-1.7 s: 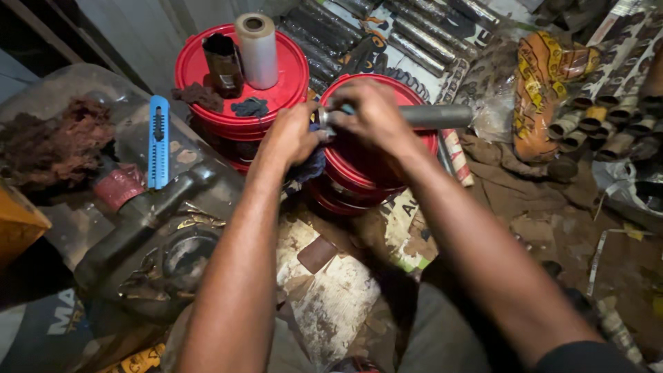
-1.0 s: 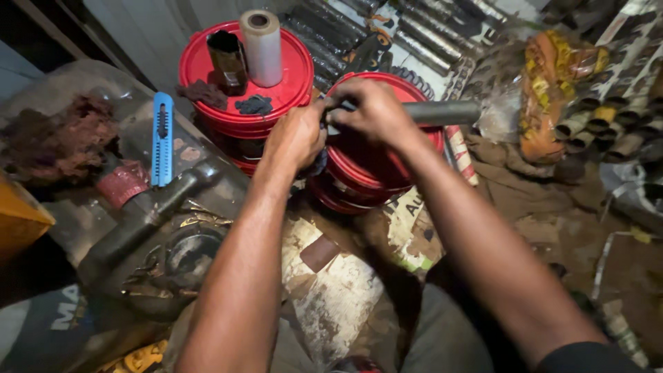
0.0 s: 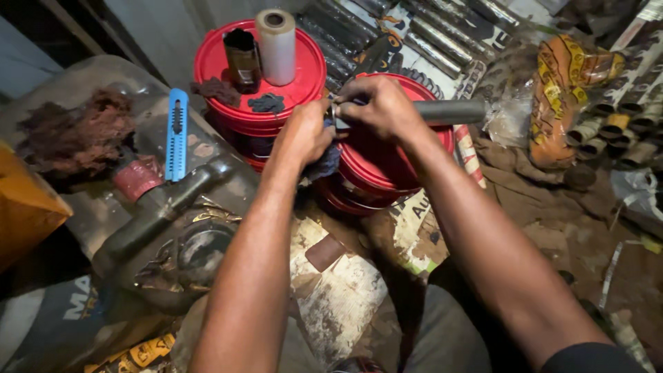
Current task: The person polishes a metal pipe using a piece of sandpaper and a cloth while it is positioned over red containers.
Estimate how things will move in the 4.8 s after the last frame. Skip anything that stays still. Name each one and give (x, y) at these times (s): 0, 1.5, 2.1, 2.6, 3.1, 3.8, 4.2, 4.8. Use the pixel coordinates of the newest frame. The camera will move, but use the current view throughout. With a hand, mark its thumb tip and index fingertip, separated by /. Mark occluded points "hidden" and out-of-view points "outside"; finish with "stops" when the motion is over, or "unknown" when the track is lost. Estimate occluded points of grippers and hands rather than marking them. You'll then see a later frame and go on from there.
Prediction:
dark sandpaper piece: (357, 100) (350, 107) (374, 104) (382, 107) (393, 104) (354, 111) (355, 105) (388, 102)
left hand: (332, 129)/(329, 110) (343, 140)/(336, 105) (344, 142)/(332, 113) (340, 141)/(324, 91) (343, 139)/(329, 114) (336, 137)/(335, 108) (345, 140)/(335, 112) (347, 140)/(334, 116)
right hand: (342, 112)/(341, 99) (344, 108)/(343, 95) (358, 114)/(356, 101) (362, 116)/(366, 105) (375, 108)/(382, 94) (343, 120)/(344, 98) (346, 110)/(350, 98) (373, 110)/(377, 109)

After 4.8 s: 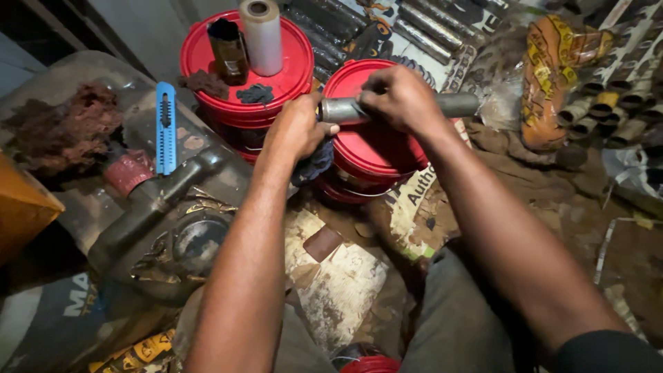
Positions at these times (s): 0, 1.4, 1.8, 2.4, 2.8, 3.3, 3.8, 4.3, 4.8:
dark sandpaper piece: (377, 91) (376, 91) (375, 96) (349, 133) (375, 118) (366, 105) (427, 106) (380, 95) (350, 89)
left hand: (337, 130)/(324, 106) (332, 128)/(320, 106) (335, 129)/(324, 104) (330, 127)/(323, 105) (337, 127)/(322, 104) (333, 132)/(324, 89) (333, 130)/(322, 101) (328, 134)/(312, 109) (314, 123)/(320, 89)
right hand: (362, 100)/(366, 99) (364, 101)/(367, 91) (362, 105)/(365, 88) (344, 107)/(348, 87) (369, 109)/(369, 88) (356, 117)/(364, 101) (437, 102)/(422, 72) (375, 125)/(356, 98) (346, 124)/(327, 84)

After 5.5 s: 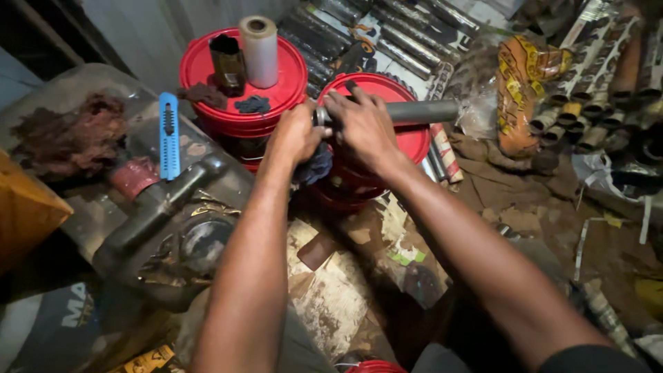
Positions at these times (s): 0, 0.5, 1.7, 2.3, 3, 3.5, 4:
dark sandpaper piece: (351, 89) (345, 103) (376, 93) (374, 99) (365, 101) (348, 104) (345, 103)
left hand: (325, 133)/(316, 107) (323, 132)/(318, 110) (331, 138)/(311, 90) (328, 138)/(320, 111) stops
right hand: (341, 134)/(328, 96) (344, 144)/(327, 108) (366, 143)/(356, 93) (356, 129)/(353, 98) (357, 139)/(348, 110) (343, 135)/(331, 105) (341, 137)/(328, 104)

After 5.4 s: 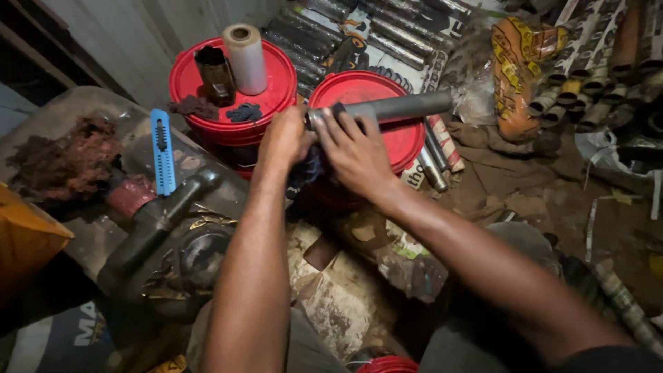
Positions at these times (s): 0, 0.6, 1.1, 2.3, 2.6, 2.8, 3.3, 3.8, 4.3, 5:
dark sandpaper piece: (338, 111) (340, 94) (335, 106) (338, 90) (335, 93) (335, 93) (332, 93) (329, 103) (336, 100) (424, 83)
left hand: (313, 136)/(310, 113) (316, 139)/(310, 120) (310, 136)/(302, 99) (312, 128)/(306, 105) (309, 131)/(305, 105) (311, 133)/(308, 102) (305, 129)/(306, 95) (304, 131)/(306, 106) stops
right hand: (334, 150)/(322, 118) (333, 124)/(325, 102) (336, 138)/(316, 108) (334, 126)/(316, 97) (333, 129)/(315, 100) (334, 130)/(318, 101) (328, 126)/(315, 97) (327, 133)/(314, 104) (337, 136)/(319, 108) (417, 115)/(398, 88)

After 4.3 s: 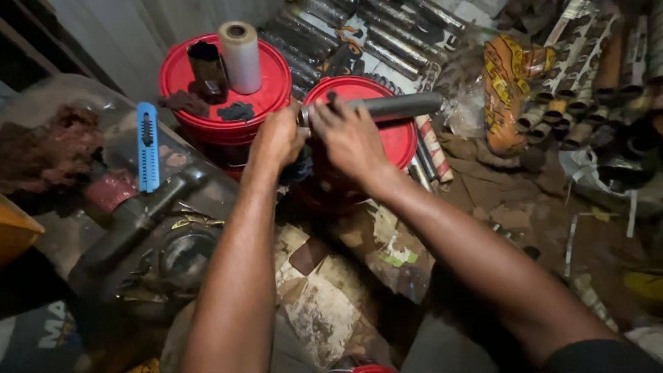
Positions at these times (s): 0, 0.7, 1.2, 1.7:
gray metal pipe: (373, 109) (372, 112) (378, 123) (372, 120)
dark sandpaper piece: (333, 99) (420, 87) (363, 108) (415, 98)
left hand: (306, 132)/(298, 107) (314, 126)/(299, 103) (321, 157)/(305, 119) (313, 141)/(301, 117)
right hand: (332, 135)/(315, 107) (413, 118)/(394, 90) (355, 161)/(342, 112) (402, 138)/(391, 96)

